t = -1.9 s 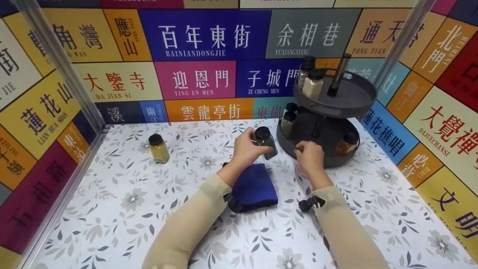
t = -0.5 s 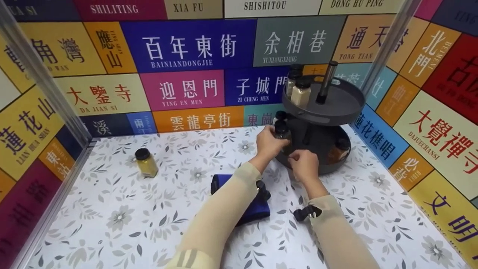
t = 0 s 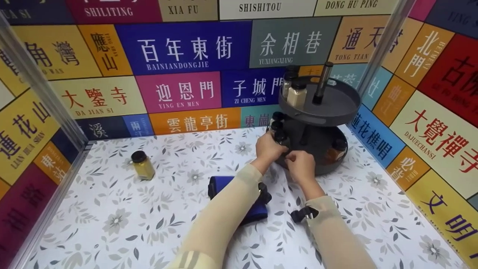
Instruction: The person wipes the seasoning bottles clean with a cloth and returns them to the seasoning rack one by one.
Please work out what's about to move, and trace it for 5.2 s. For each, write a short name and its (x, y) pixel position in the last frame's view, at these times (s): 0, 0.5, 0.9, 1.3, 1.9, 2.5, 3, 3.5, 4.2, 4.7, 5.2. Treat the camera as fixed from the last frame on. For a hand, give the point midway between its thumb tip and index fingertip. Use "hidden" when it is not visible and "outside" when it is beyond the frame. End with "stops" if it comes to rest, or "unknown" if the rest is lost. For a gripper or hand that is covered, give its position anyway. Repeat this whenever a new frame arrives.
yellow seasoning bottle with black cap: (143, 166) (143, 166) (143, 166) (143, 166) (143, 166) (143, 166) (141, 164) (169, 150) (238, 161) stops
blue cloth: (252, 205) (252, 205) (252, 205) (252, 205) (233, 208) (231, 208) (232, 209) (230, 201) (244, 179) (239, 188) (244, 192)
left hand: (286, 139) (287, 143) (276, 143) (242, 152) (182, 143) (147, 150) (151, 159) (178, 147) (245, 159) stops
right hand: (290, 155) (291, 156) (291, 154) (275, 156) (253, 183) (252, 180) (252, 181) (249, 166) (262, 148) (260, 151) (259, 155)

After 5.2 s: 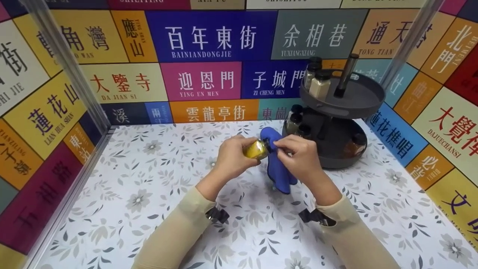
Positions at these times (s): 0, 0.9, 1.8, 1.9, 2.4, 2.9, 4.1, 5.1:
blue cloth: (279, 166) (280, 169) (273, 175) (278, 173) (284, 175) (278, 171) stops
left hand: (263, 147) (266, 147) (263, 146) (264, 148) (271, 155) (269, 148) stops

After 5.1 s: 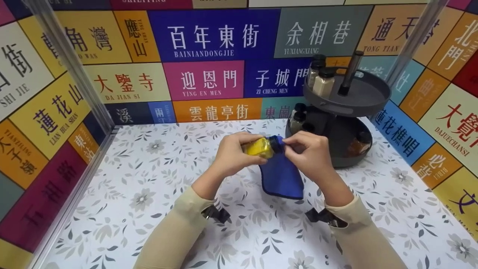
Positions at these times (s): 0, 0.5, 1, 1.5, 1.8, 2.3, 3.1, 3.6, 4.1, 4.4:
blue cloth: (282, 172) (286, 173) (286, 174) (283, 174) (290, 174) (281, 159) (265, 176) (282, 154) (264, 176) (270, 174)
left hand: (270, 145) (270, 145) (273, 150) (270, 142) (272, 146) (275, 143) (265, 134) (276, 143) (264, 133) (268, 136)
right hand: (289, 140) (286, 145) (288, 140) (288, 143) (287, 146) (291, 130) (274, 147) (289, 134) (274, 148) (278, 145)

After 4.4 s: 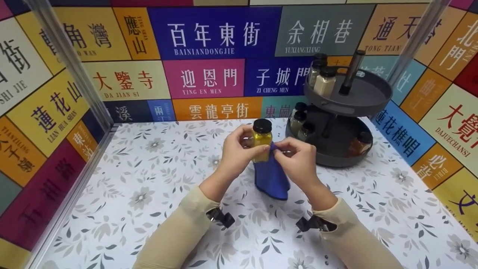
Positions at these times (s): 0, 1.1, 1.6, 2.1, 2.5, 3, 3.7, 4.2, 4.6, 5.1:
yellow seasoning bottle with black cap: (261, 140) (260, 139) (271, 149) (258, 138) (272, 151) (259, 141) (272, 151) (258, 140) (262, 144) (261, 143)
blue cloth: (270, 173) (265, 177) (283, 152) (263, 178) (287, 168) (269, 173) (285, 162) (266, 175) (277, 173) (270, 170)
left hand: (268, 135) (267, 133) (278, 146) (265, 133) (278, 146) (266, 135) (279, 146) (265, 134) (269, 138) (267, 139)
right hand: (279, 144) (275, 146) (289, 134) (275, 148) (289, 136) (278, 146) (291, 134) (277, 148) (281, 143) (279, 144)

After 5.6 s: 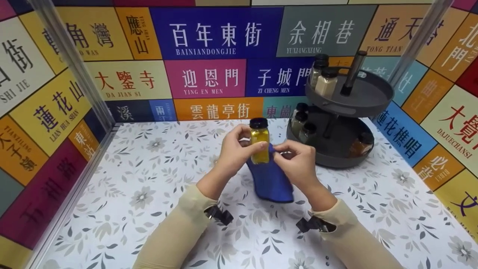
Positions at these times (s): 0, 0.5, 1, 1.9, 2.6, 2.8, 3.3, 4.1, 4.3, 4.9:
yellow seasoning bottle with black cap: (259, 140) (266, 148) (254, 136) (252, 134) (266, 148) (259, 140) (261, 143) (254, 162) (255, 163) (258, 161)
blue cloth: (270, 176) (276, 164) (260, 176) (258, 175) (281, 165) (270, 174) (276, 174) (283, 152) stops
left hand: (265, 135) (272, 142) (262, 130) (259, 127) (274, 142) (267, 134) (269, 136) (260, 158) stops
right hand: (279, 147) (284, 141) (274, 151) (272, 153) (285, 139) (278, 147) (280, 145) (296, 130) stops

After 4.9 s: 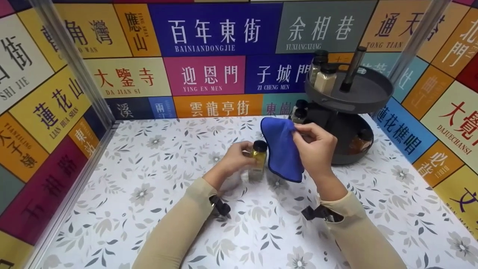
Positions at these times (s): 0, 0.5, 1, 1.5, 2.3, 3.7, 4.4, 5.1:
yellow seasoning bottle with black cap: (258, 158) (266, 148) (250, 133) (268, 146) (263, 141) (267, 146) (262, 140) (253, 133)
blue cloth: (282, 149) (278, 162) (258, 174) (284, 162) (278, 170) (283, 165) (277, 171) (267, 174)
left hand: (262, 153) (272, 140) (258, 125) (275, 140) (270, 134) (274, 138) (268, 132) (260, 125)
right hand: (297, 125) (283, 135) (271, 148) (287, 134) (283, 140) (287, 138) (281, 142) (276, 149)

